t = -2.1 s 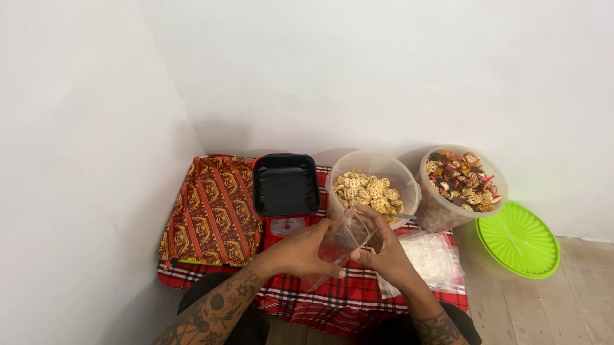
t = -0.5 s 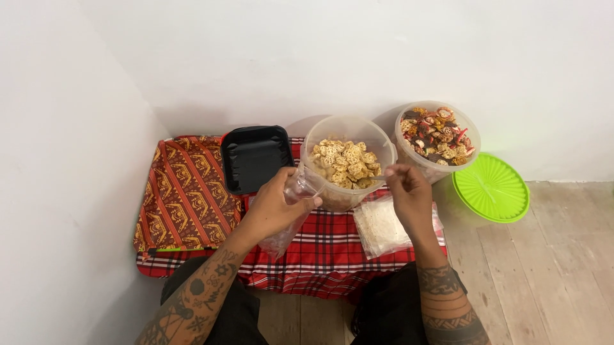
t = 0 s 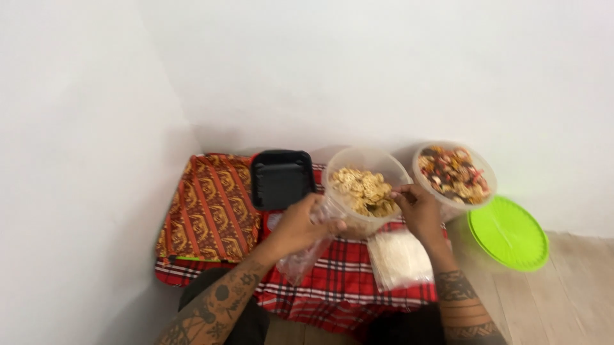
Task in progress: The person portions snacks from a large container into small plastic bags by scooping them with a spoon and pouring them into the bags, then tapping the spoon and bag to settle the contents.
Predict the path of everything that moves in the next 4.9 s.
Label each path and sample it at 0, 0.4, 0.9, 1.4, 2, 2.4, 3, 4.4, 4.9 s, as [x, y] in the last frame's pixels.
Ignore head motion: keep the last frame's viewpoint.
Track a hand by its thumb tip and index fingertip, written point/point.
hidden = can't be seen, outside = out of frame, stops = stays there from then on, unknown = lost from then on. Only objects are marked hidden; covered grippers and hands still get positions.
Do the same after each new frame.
small clear plastic bag: [309, 241] [308, 240] [317, 248] [310, 246] [306, 248] [306, 247] [311, 246] [318, 244] [329, 238]
metal spoon: [386, 199] [383, 198] [393, 192] [390, 196] [390, 191] [393, 193] [397, 193] [412, 187] [408, 197]
left hand: [347, 228]/[329, 203] [345, 232]/[324, 200] [339, 262]/[339, 222] [340, 233]/[327, 203] [339, 243]/[329, 207] [336, 245]/[327, 207] [344, 241]/[331, 204] [356, 244]/[332, 207] [353, 253]/[332, 216]
right hand: [391, 196]/[393, 193] [387, 201]/[389, 192] [405, 184]/[408, 180] [386, 194]/[389, 196] [403, 185]/[402, 182] [399, 190]/[399, 186] [408, 188]/[407, 184] [430, 179]/[427, 174] [435, 195]/[430, 194]

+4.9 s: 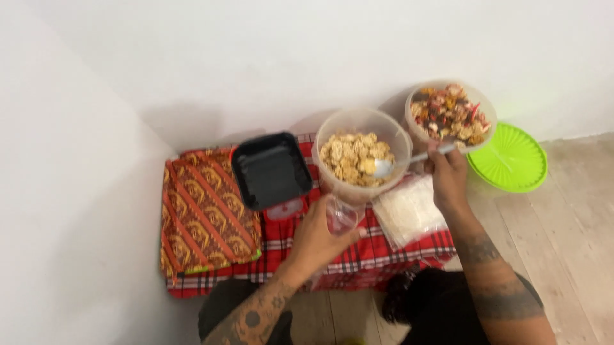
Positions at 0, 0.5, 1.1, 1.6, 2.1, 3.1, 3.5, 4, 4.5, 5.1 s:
small clear plastic bag: [338, 222] [341, 223] [329, 231] [318, 238] [317, 238] [319, 236] [323, 230] [324, 233] [321, 222] [310, 226]
metal spoon: [409, 160] [395, 185] [365, 193] [342, 190] [357, 168] [346, 182] [349, 188] [347, 191] [344, 197] [388, 155]
left hand: [366, 233]/[335, 198] [364, 241]/[334, 196] [365, 236]/[331, 199] [350, 217]/[324, 196] [348, 211]/[329, 193] [356, 214]/[324, 185] [347, 218]/[324, 186] [355, 221]/[324, 184] [352, 216]/[323, 182] [340, 229]/[323, 197]
right hand: [434, 148]/[428, 148] [415, 170]/[410, 164] [398, 161]/[382, 172] [365, 159]/[352, 166] [386, 136]/[373, 145] [369, 148]/[356, 157] [369, 156]/[358, 165] [365, 162]/[357, 174] [355, 180]/[350, 185] [408, 136]/[404, 140]

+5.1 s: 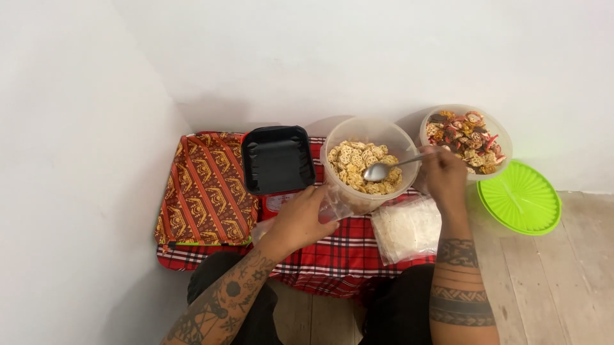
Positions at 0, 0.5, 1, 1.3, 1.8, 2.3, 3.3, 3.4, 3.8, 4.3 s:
small clear plastic bag: [307, 216] [309, 219] [311, 231] [313, 225] [321, 216] [329, 208] [327, 208] [327, 207] [323, 207] [316, 204]
metal spoon: [400, 164] [385, 167] [399, 164] [370, 175] [343, 193] [339, 196] [348, 185] [354, 177] [393, 149] [383, 169]
left hand: [336, 225]/[326, 190] [333, 231]/[327, 197] [346, 223]/[327, 193] [348, 220]/[325, 188] [346, 218]/[329, 180] [338, 224]/[331, 177] [339, 222]/[329, 176] [341, 219]/[329, 175] [344, 212]/[326, 170] [343, 203]/[321, 164]
right hand: [425, 149]/[420, 152] [405, 160]/[400, 165] [432, 148]/[422, 150] [398, 157]/[390, 153] [354, 191]/[347, 184] [346, 197]/[339, 192] [363, 177]/[360, 173] [380, 161]/[376, 160] [440, 145]/[433, 140] [414, 156]/[406, 151]

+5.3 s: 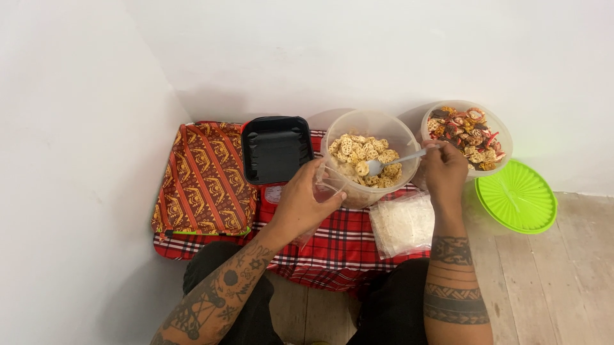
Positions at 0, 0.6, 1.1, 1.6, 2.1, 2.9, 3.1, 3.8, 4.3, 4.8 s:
metal spoon: [398, 160] [393, 160] [350, 181] [343, 185] [337, 190] [337, 193] [336, 191] [333, 193] [332, 192] [336, 184]
left hand: [344, 198]/[323, 159] [346, 214]/[328, 178] [347, 212]/[328, 177] [338, 216]/[332, 173] [334, 214]/[332, 169] [334, 214]/[330, 169] stops
right hand: [430, 148]/[423, 143] [434, 143]/[426, 137] [362, 173]/[361, 166] [353, 186]/[352, 178] [348, 193]/[344, 184] [342, 191]/[339, 184] [344, 192]/[340, 184] [342, 198]/[339, 190] [341, 191]/[336, 183] [343, 184]/[343, 175]

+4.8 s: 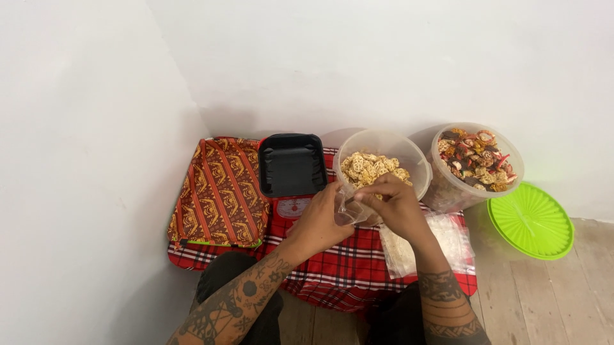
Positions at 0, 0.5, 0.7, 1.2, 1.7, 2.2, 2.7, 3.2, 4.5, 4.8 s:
metal spoon: [350, 199] [354, 199] [347, 207] [349, 203] [352, 200] [350, 202] [346, 211] [390, 181] stops
right hand: [357, 200]/[357, 192] [366, 194]/[367, 187] [354, 210]/[353, 201] [355, 203]/[355, 195] [358, 197]/[360, 190] [356, 201]/[357, 193] [349, 215]/[349, 207] [435, 159]/[430, 163] [413, 172]/[409, 179] [422, 169]/[415, 169]

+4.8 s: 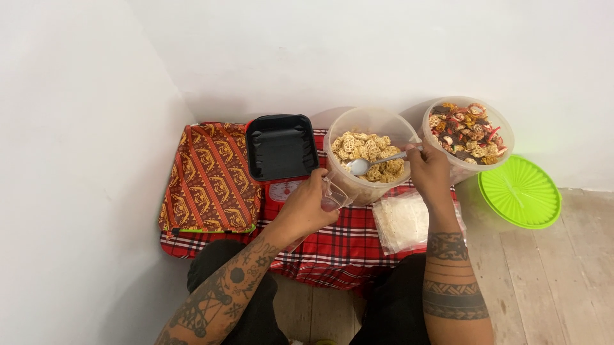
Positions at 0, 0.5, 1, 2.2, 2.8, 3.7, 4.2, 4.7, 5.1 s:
small clear plastic bag: [325, 203] [319, 210] [317, 211] [324, 205] [330, 200] [319, 227] [319, 232] [311, 227] [309, 225]
metal spoon: [382, 160] [379, 161] [397, 157] [348, 182] [339, 193] [340, 198] [347, 191] [399, 139] [381, 169]
left hand: [335, 215]/[324, 173] [337, 211]/[320, 179] [347, 211]/[328, 185] [343, 211]/[330, 174] [337, 216]/[334, 175] [354, 218]/[342, 196] [354, 216]/[351, 205] [356, 213]/[345, 196] [354, 211]/[342, 190]
right hand: [411, 149]/[404, 150] [404, 152]/[396, 153] [428, 143]/[418, 144] [354, 179]/[354, 172] [346, 198]/[342, 190] [357, 195]/[350, 190] [356, 195]/[350, 188] [451, 133]/[444, 131] [395, 171]/[396, 165]

